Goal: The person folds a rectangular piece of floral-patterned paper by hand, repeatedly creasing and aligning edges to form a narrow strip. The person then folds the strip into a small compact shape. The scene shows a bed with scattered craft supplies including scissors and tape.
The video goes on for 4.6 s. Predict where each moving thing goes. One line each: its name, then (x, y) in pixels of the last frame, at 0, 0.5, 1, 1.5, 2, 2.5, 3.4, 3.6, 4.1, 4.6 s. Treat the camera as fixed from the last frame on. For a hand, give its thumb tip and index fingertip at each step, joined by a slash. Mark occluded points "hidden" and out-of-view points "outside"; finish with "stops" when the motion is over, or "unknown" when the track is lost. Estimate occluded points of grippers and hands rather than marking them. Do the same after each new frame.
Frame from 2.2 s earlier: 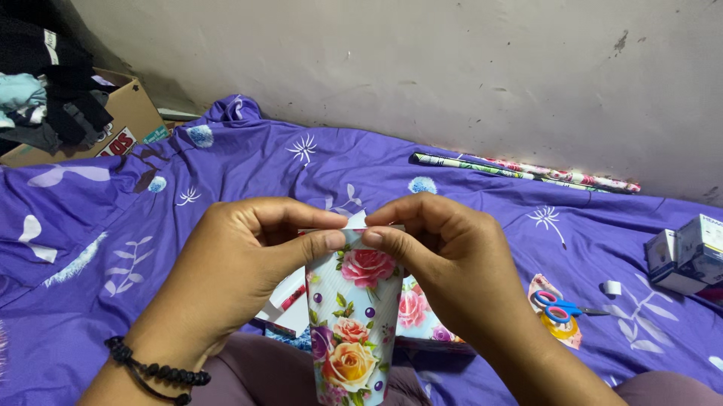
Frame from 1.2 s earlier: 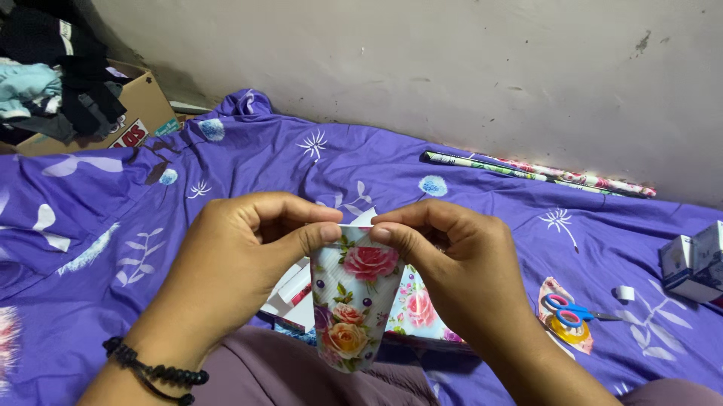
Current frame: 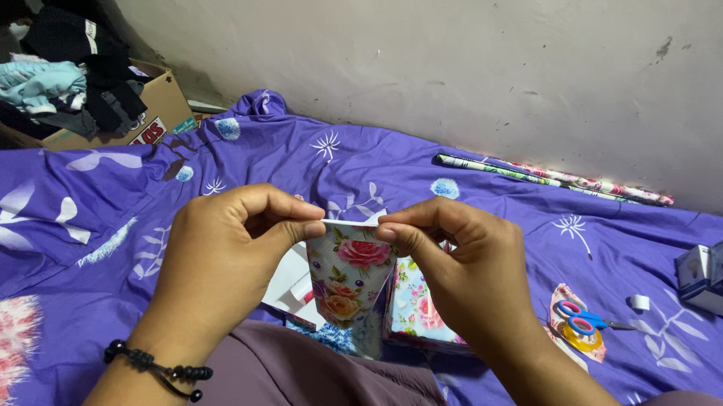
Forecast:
floral-patterned paper piece: (348, 271) (353, 282) (356, 272) (359, 270) (369, 283) (362, 271) (344, 288) (352, 296) (342, 284) (342, 278)
left hand: (316, 227)/(315, 217) (335, 227)/(330, 220) (341, 232)/(349, 219) (355, 231)/(354, 224) (370, 230)/(361, 224) (357, 224)/(350, 219) (361, 226)/(362, 225) (366, 239)/(356, 194) (360, 236)/(327, 159) (369, 226)/(344, 159)
right hand: (388, 231)/(389, 227) (387, 229)/(390, 228) (387, 233)/(388, 228) (383, 235)/(382, 221) (384, 234)/(390, 226) (391, 230)/(394, 228) (388, 237)/(376, 213) (394, 229)/(375, 207) (381, 240)/(372, 219) (376, 243)/(371, 232)

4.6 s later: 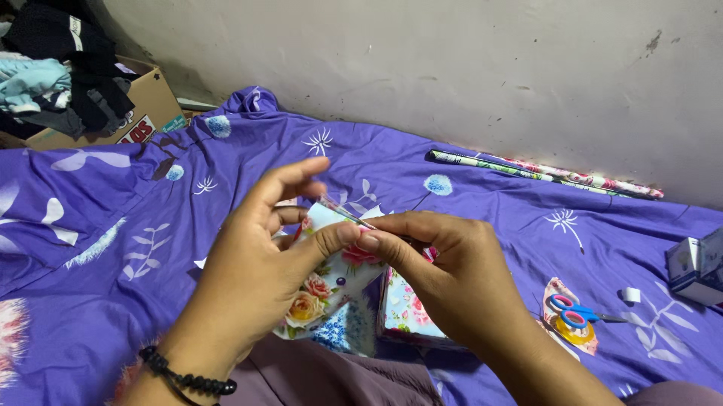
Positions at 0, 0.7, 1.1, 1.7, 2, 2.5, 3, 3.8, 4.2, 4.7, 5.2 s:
floral-patterned paper piece: (333, 277) (337, 287) (337, 292) (343, 275) (344, 276) (351, 286) (352, 286) (338, 271) (341, 276) (357, 287) (365, 284)
left hand: (360, 225)/(334, 157) (328, 215)/(339, 208) (338, 219)/(341, 217) (338, 224)/(342, 213) (343, 226)/(346, 218) (349, 231)/(351, 224) (344, 221)/(343, 225) (347, 225)/(349, 222) (361, 223)/(352, 219) (374, 229)/(366, 223) (373, 223)/(367, 220)
right hand: (367, 241)/(363, 231) (381, 234)/(364, 235) (371, 241)/(362, 222) (376, 234)/(367, 223) (379, 232)/(371, 226) (378, 232)/(374, 226) (371, 238)/(373, 224) (382, 230)/(376, 223) (384, 229)/(379, 234) (385, 225)/(379, 236) (390, 230)/(385, 233)

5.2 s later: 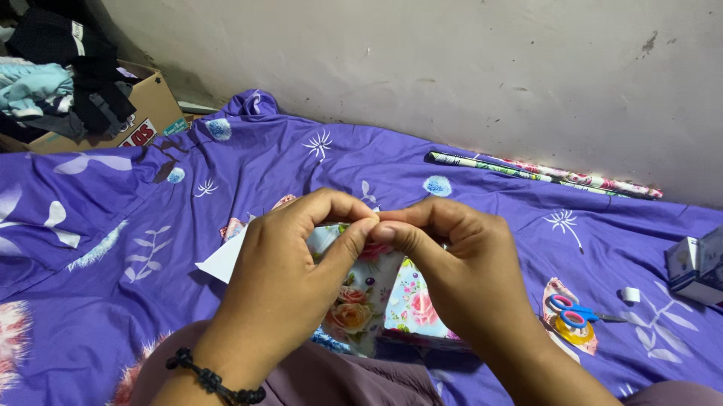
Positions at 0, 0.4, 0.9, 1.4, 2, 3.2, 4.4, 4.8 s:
floral-patterned paper piece: (361, 284) (365, 264) (361, 287) (360, 290) (346, 300) (388, 292) (374, 274) (377, 267)
left hand: (368, 223)/(363, 220) (364, 223)/(359, 225) (356, 232)/(351, 226) (357, 236)/(351, 225) (325, 222)/(346, 204) (395, 228)/(387, 221) (378, 208)/(401, 221) (395, 213)/(403, 197)
right hand: (385, 230)/(381, 234) (386, 234)/(388, 238) (387, 231)/(378, 234) (390, 230)/(372, 239) (394, 228)/(364, 237) (414, 234)/(408, 228) (411, 241)/(403, 211) (417, 216)/(419, 196)

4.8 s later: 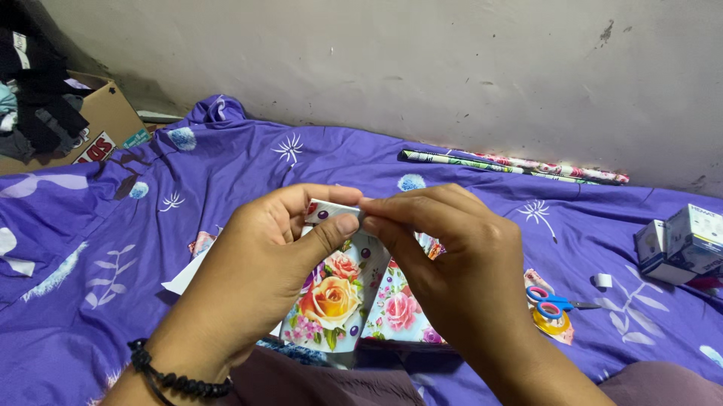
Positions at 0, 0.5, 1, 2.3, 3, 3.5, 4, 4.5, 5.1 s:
floral-patterned paper piece: (338, 280) (336, 282) (344, 253) (339, 292) (340, 297) (331, 284) (329, 283) (340, 273) (351, 272)
left hand: (353, 222)/(363, 203) (350, 234)/(358, 204) (351, 222)/(364, 204) (350, 247)/(357, 206) (355, 240)/(357, 228) (339, 216)/(345, 219) (335, 213)/(340, 220) (343, 209)/(346, 220) (356, 215)/(359, 222)
right hand: (375, 223)/(375, 202) (366, 234)/(365, 215) (371, 228)/(373, 209) (389, 226)/(376, 232) (382, 229)/(370, 235) (383, 222)/(372, 222) (384, 223)/(372, 220) (373, 220)/(368, 211) (379, 219)/(382, 225)

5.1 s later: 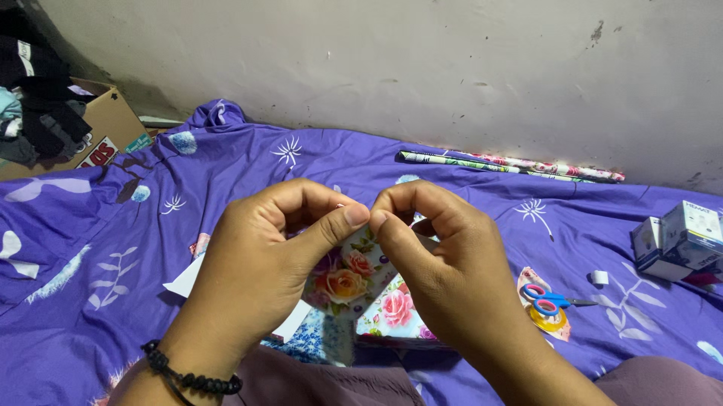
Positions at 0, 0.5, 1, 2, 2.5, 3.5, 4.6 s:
floral-patterned paper piece: (348, 271) (346, 267) (340, 258) (330, 266) (328, 267) (336, 247) (352, 238)
left hand: (353, 215)/(356, 222) (351, 208)/(350, 218) (334, 185)/(332, 199) (325, 202)/(319, 208) (319, 203)/(322, 208) (333, 207)/(319, 157) (327, 197)/(331, 184)
right hand: (375, 218)/(378, 225) (371, 222)/(376, 231) (387, 211)/(385, 217) (375, 223)/(382, 231) (361, 232)/(357, 221) (361, 220)/(341, 194) (368, 216)/(353, 207)

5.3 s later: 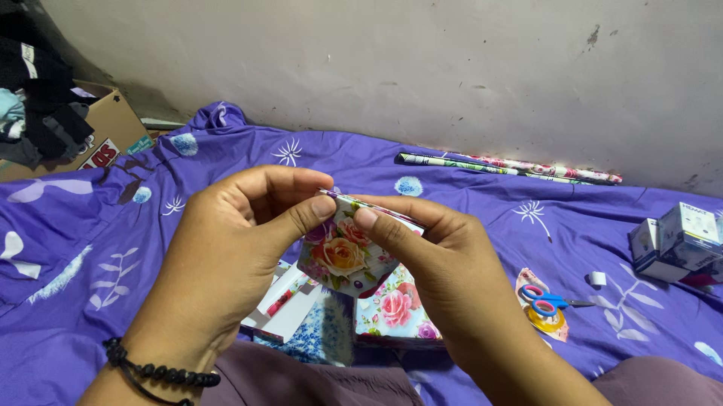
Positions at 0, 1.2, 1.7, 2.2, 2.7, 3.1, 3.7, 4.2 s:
floral-patterned paper piece: (348, 246) (348, 250) (364, 264) (353, 259) (354, 255) (356, 257) (360, 246) (358, 262)
left hand: (326, 206)/(328, 187) (326, 197)/(332, 201) (333, 195)/(335, 211) (341, 202)/(336, 204) (345, 212)/(355, 201) (344, 206)/(348, 199) (344, 207)/(347, 198) (352, 213)/(352, 213)
right hand: (366, 219)/(348, 209) (360, 219)/(344, 210) (356, 219)/(347, 212) (365, 214)/(356, 216) (360, 217)/(359, 203) (382, 207)/(376, 179) (380, 205)/(369, 194) (366, 220)/(368, 203)

